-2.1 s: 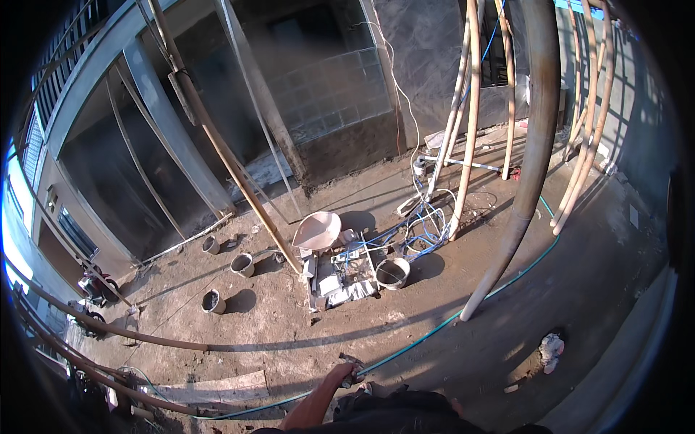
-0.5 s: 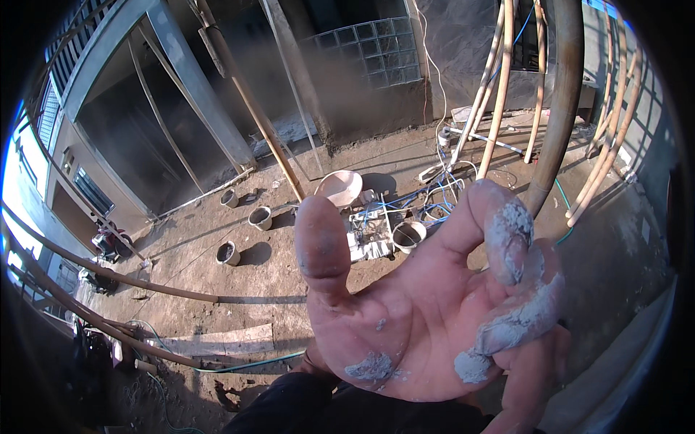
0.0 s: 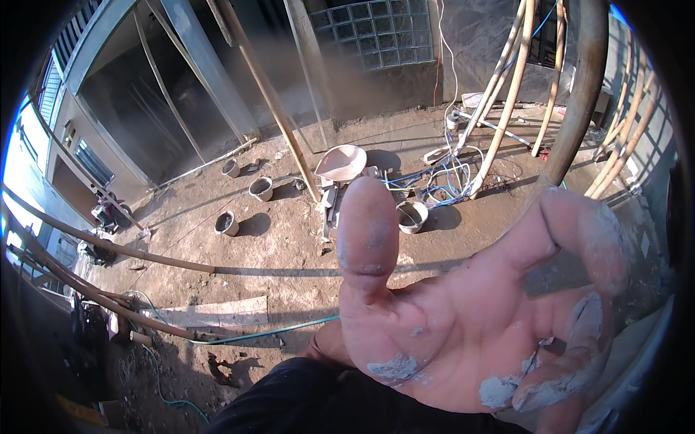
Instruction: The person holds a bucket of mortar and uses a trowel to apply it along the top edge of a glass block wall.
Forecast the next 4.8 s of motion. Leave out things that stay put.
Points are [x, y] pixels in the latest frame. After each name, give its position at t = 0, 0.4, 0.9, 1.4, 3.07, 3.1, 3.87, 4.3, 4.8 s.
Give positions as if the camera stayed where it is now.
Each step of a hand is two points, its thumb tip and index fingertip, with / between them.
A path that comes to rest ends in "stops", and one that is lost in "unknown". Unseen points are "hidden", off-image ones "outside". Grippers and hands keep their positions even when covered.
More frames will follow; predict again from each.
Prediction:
claw hammer with yellow and black handle: hidden [455, 337] [449, 349] [435, 327] hidden hidden [443, 352] [473, 332] hidden
left hand: [377, 179]/[608, 219] [445, 255]/[443, 249] [336, 336]/[333, 345] [335, 335]/[335, 350] [383, 325]/[376, 334] [383, 325]/[377, 334] [383, 354]/[373, 360] [354, 342]/[355, 343] [342, 357]/[343, 360]
right hand: [462, 317]/[450, 320] [466, 319]/[463, 324] [452, 337]/[453, 341] [432, 325]/[431, 327] [423, 362]/[424, 366] [424, 361]/[425, 365] [437, 352]/[433, 355] [467, 332]/[465, 338] [460, 335]/[462, 338]

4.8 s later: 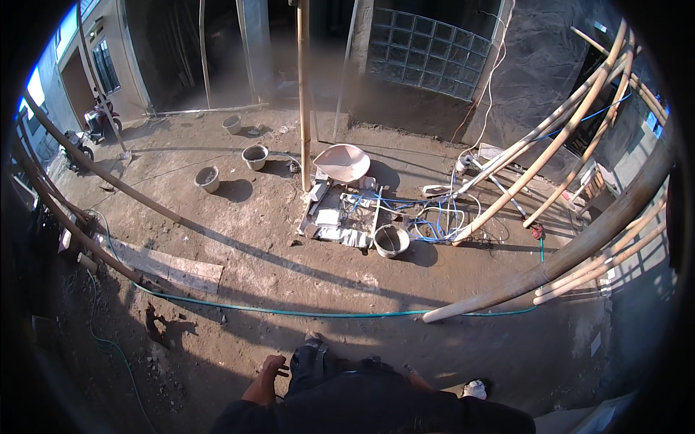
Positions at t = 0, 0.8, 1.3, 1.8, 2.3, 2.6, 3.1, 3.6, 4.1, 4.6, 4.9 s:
claw hammer with yellow and black handle: hidden hidden [306, 204] [283, 141] [293, 112] [295, 103] [315, 83] [332, 73] [349, 68] [357, 88] [361, 92]
left hand: [283, 361]/[283, 363] [254, 320]/[257, 326] [212, 240]/[215, 247] [220, 198]/[222, 205] [231, 124]/[231, 130] [242, 124]/[241, 132] [278, 72]/[276, 81] [309, 70]/[308, 74] [311, 64]/[308, 65] [331, 64]/[332, 65] [338, 62]/[341, 64]
right hand: [403, 373]/[403, 376] [359, 306]/[362, 310] [312, 213]/[314, 217] [288, 146]/[287, 150] [297, 116]/[295, 119] [298, 110]/[296, 112] [314, 90]/[312, 94] [331, 82]/[328, 83] [346, 76]/[343, 77] [350, 94]/[350, 97] [351, 98]/[354, 100]

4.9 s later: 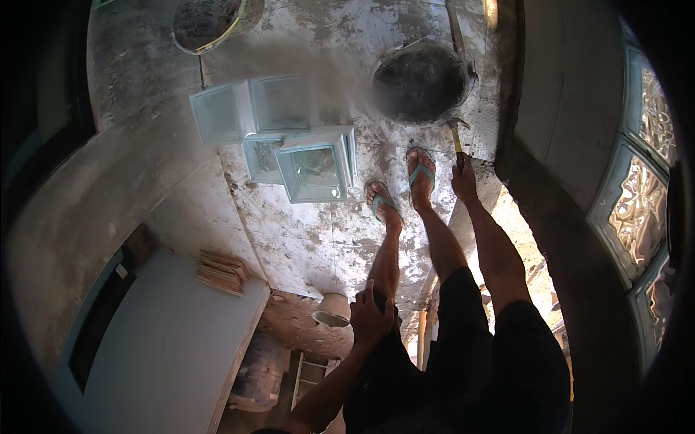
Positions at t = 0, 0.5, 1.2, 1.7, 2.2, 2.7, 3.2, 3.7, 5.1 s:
bucket of grey mortar: [420, 84] [420, 84] [434, 277] hidden hidden hidden hidden hidden hidden
left hand: [391, 299]/[371, 279] [382, 292]/[368, 273] [298, 233]/[294, 218] unknown
right hand: [458, 165]/[465, 152] [477, 96]/[488, 86] [422, 327]/[452, 271] unknown

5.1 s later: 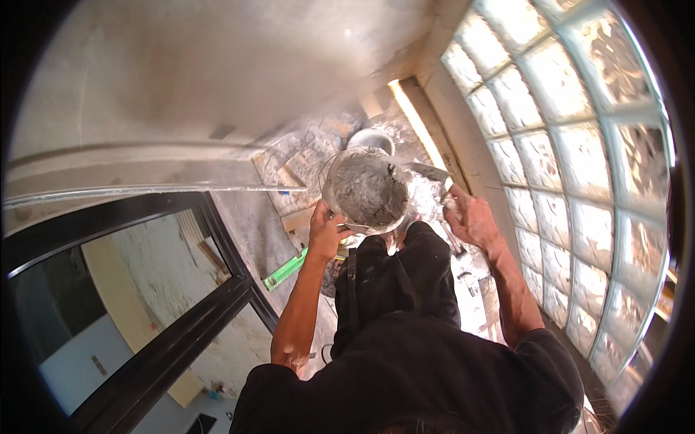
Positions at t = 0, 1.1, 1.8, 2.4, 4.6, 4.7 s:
bucket of grey mortar: [367, 191] [450, 253] [456, 254] [456, 245] [447, 234] [445, 234]
metal mortar trowel: [433, 175] [442, 266] [465, 268] [487, 235] [512, 275] [511, 275]
left hand: [344, 216]/[339, 202] [415, 262]/[426, 235] [422, 266]/[432, 247] [422, 261]/[426, 242] [412, 247]/[418, 226] [414, 247]/[420, 224]
right hand: [450, 210]/[451, 191] [449, 280]/[451, 277] [474, 274]/[477, 266] [489, 266]/[492, 261] [512, 294]/[522, 285] [514, 294]/[523, 285]

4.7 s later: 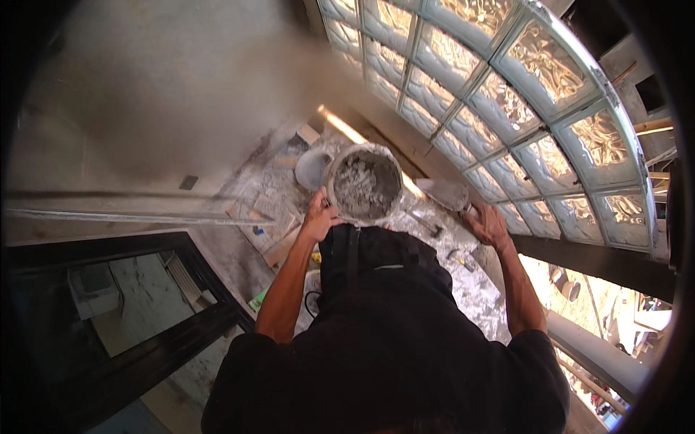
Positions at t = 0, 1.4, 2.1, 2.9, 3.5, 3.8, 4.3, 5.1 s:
bucket of grey mortar: [364, 184] [376, 169] [296, 158] [253, 198] [262, 178] [267, 178] [275, 134] [272, 117]
metal mortar trowel: [450, 195] [406, 184] outside outside outside [245, 3] [301, 104] [287, 128]
left hand: [339, 204]/[339, 184] [339, 195]/[338, 174] [275, 188]/[269, 176] [251, 225]/[246, 219] [265, 210]/[257, 210] [261, 211]/[254, 201] [255, 161]/[251, 151] [248, 149]/[242, 134]
right hand: [467, 215]/[475, 205] [424, 201]/[424, 194] [320, 5]/[310, 11] outside outside [244, 23]/[252, 19] [322, 105]/[337, 108] [303, 122]/[318, 132]

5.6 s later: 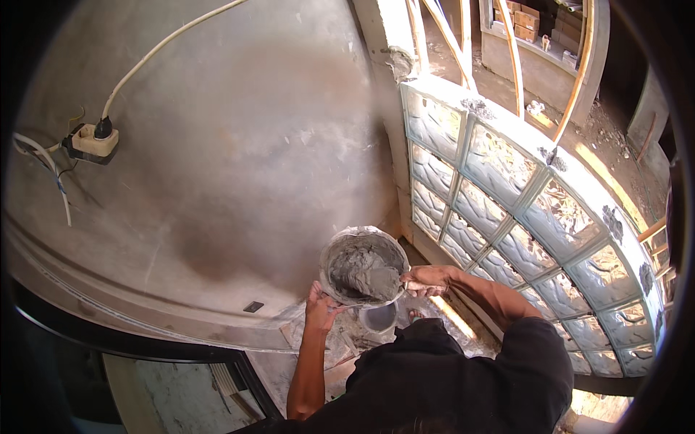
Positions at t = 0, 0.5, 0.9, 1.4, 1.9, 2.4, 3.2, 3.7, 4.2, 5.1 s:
bucket of grey mortar: [364, 267] [369, 251] [367, 265] [357, 290] [355, 294] [365, 271] [363, 272] [357, 270] [350, 295] [372, 290]
metal mortar trowel: [383, 282] [399, 253] [391, 162] [390, 63] [363, 81] [387, 264] [383, 280] [391, 122] [388, 49] [400, 243]
left hand: [322, 288]/[325, 279] [339, 282]/[335, 266] [338, 291]/[333, 280] [333, 314]/[326, 305] [328, 312]/[322, 309] [341, 294]/[337, 281] [336, 301]/[328, 285] [331, 298]/[322, 287] [328, 317]/[320, 311] [354, 311]/[349, 302]
right hand: [402, 278]/[414, 292] [419, 253]/[423, 271] [417, 192]/[401, 200] [371, 92]/[388, 86] [356, 117]/[370, 113] [412, 264]/[421, 256] [401, 275]/[412, 291] [400, 166]/[388, 161] [363, 71]/[376, 70] [427, 264]/[426, 265]

